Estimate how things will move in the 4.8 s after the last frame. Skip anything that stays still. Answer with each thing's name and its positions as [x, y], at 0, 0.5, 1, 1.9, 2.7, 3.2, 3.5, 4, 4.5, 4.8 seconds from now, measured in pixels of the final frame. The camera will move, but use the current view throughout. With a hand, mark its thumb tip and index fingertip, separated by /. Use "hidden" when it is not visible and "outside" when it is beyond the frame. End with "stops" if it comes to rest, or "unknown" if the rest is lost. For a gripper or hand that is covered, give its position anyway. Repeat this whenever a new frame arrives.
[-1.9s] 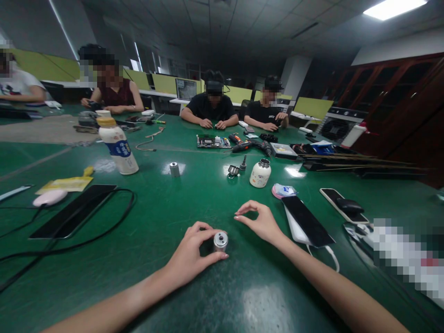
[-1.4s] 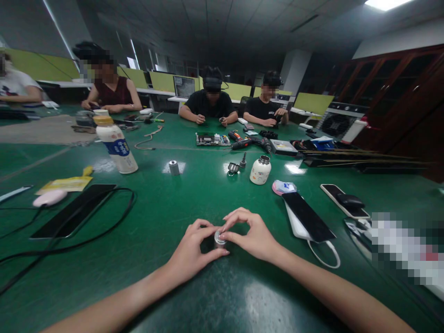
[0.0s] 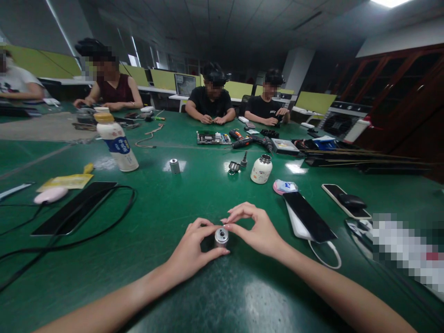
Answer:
tiny metal screw: [223, 223] [227, 216] [231, 211] hidden hidden [232, 211] [231, 211] [230, 212] [230, 212] [233, 215]
right hand: [225, 225]/[227, 223] [221, 232]/[223, 226] [233, 214]/[234, 212] [224, 232]/[222, 237] [227, 224]/[224, 226] [234, 214]/[231, 213] [222, 235]/[217, 236] [223, 234]/[222, 226] [232, 215]/[231, 216] [235, 217]/[233, 216]

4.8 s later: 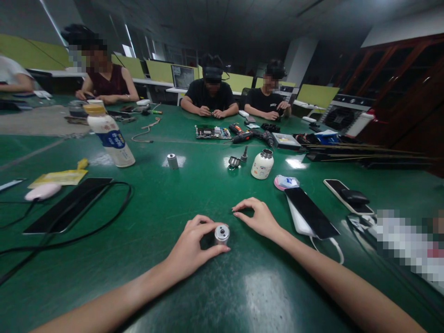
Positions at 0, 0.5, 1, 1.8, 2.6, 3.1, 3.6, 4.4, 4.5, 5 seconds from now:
right hand: [235, 214]/[233, 213] [224, 229]/[223, 232] [223, 234]/[221, 220] [228, 216]/[230, 210] [225, 224]/[228, 221] [224, 225]/[225, 222] [235, 214]/[233, 212] [222, 230]/[224, 230] [226, 223]/[229, 221] [228, 221]/[227, 220]

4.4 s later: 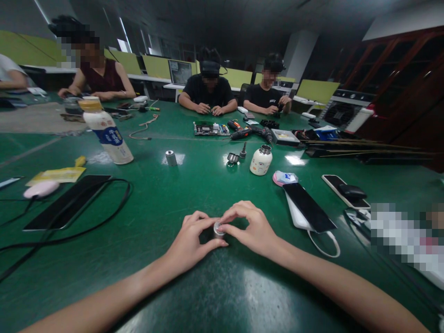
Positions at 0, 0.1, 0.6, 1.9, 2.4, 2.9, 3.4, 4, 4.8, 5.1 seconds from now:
right hand: [220, 224]/[222, 224] [224, 217]/[227, 216] [226, 215]/[226, 214] [226, 214]/[230, 212] [230, 207]/[232, 200] [227, 212]/[229, 206] [222, 222]/[223, 213] [234, 205]/[234, 203] [220, 224]/[224, 221] [223, 227]/[222, 216]

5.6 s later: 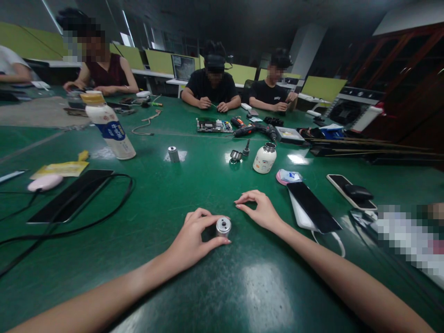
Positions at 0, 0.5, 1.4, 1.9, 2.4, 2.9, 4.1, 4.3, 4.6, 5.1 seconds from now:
right hand: [237, 204]/[237, 204] [225, 222]/[226, 222] [235, 204]/[237, 202] [225, 222]/[227, 224] [222, 225]/[224, 216] [236, 204]/[236, 204] [236, 202]/[239, 197] [236, 202]/[240, 199] [223, 225]/[226, 222] [223, 224]/[224, 221]

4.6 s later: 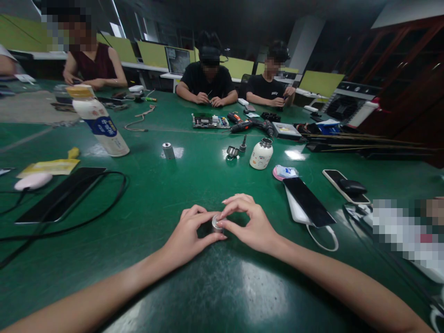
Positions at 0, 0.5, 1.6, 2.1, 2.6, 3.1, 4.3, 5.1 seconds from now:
right hand: [218, 221]/[221, 218] [218, 220]/[219, 217] [230, 199]/[232, 196] [219, 219]/[220, 215] [218, 220]/[225, 206] [229, 200]/[234, 192] [219, 222]/[221, 212] [220, 213]/[219, 212]

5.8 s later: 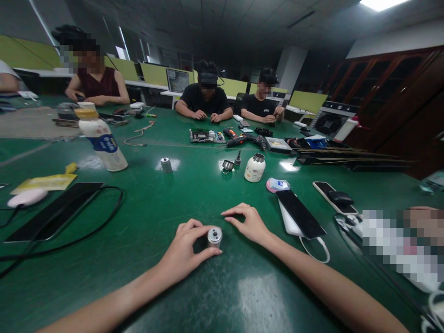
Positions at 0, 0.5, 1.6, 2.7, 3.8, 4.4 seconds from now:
right hand: [225, 219]/[221, 215] [216, 236]/[213, 230] [227, 216]/[227, 212] [219, 224]/[225, 219] [213, 235]/[214, 227] [215, 230]/[217, 218]

